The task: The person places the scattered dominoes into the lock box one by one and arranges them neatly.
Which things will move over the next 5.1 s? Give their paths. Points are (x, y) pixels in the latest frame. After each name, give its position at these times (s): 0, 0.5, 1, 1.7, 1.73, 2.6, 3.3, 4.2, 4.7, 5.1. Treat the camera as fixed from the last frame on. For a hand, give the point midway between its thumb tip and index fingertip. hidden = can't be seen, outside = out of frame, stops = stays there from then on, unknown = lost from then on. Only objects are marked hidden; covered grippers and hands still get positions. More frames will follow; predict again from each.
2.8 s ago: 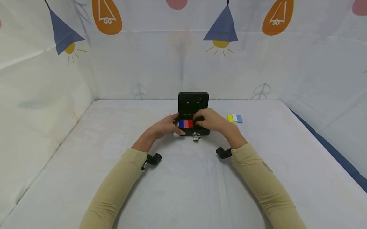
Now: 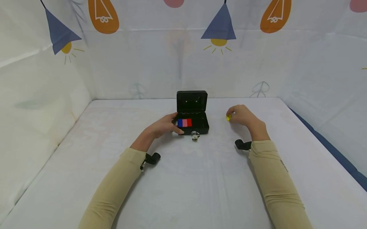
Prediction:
yellow domino: (228, 118) (225, 118) (222, 117) (215, 118) (214, 118) (206, 118) (200, 119) (195, 122) stops
right hand: (232, 118) (229, 117) (225, 116) (217, 117) (216, 117) (207, 117) (201, 120) (196, 123) stops

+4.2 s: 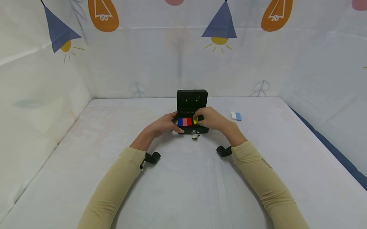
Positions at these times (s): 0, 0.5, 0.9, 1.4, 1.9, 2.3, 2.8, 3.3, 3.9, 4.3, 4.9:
right hand: (196, 122) (195, 123) (194, 123) (198, 118) (206, 114) (215, 112) (226, 112) (233, 113) (235, 116) stops

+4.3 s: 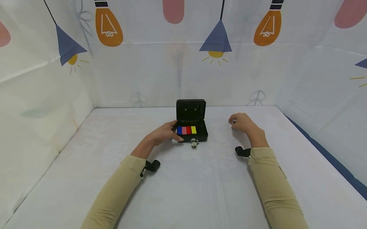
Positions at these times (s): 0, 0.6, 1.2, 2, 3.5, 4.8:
white domino: (232, 123) (233, 123) (228, 123) (219, 122) (203, 124) (199, 128)
right hand: (234, 125) (233, 125) (228, 124) (219, 123) (203, 125) (199, 130)

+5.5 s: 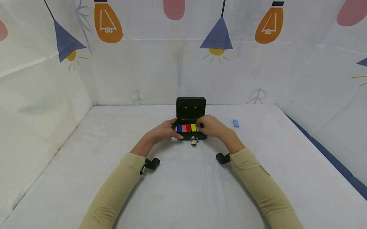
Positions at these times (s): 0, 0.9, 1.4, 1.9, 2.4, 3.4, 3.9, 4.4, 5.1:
right hand: (198, 130) (196, 130) (198, 127) (200, 123) (207, 118) (223, 120) (231, 121) (236, 122) (237, 122)

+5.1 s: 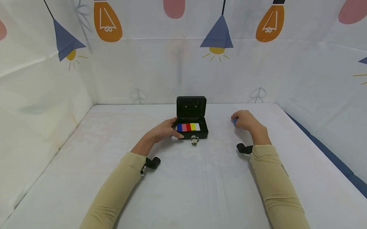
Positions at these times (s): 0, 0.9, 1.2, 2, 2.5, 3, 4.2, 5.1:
light blue domino: (235, 122) (225, 122) (223, 121) (215, 121) (211, 120) (204, 122) (201, 126) (201, 127)
right hand: (238, 121) (228, 121) (226, 121) (216, 121) (211, 120) (204, 122) (201, 127) (202, 128)

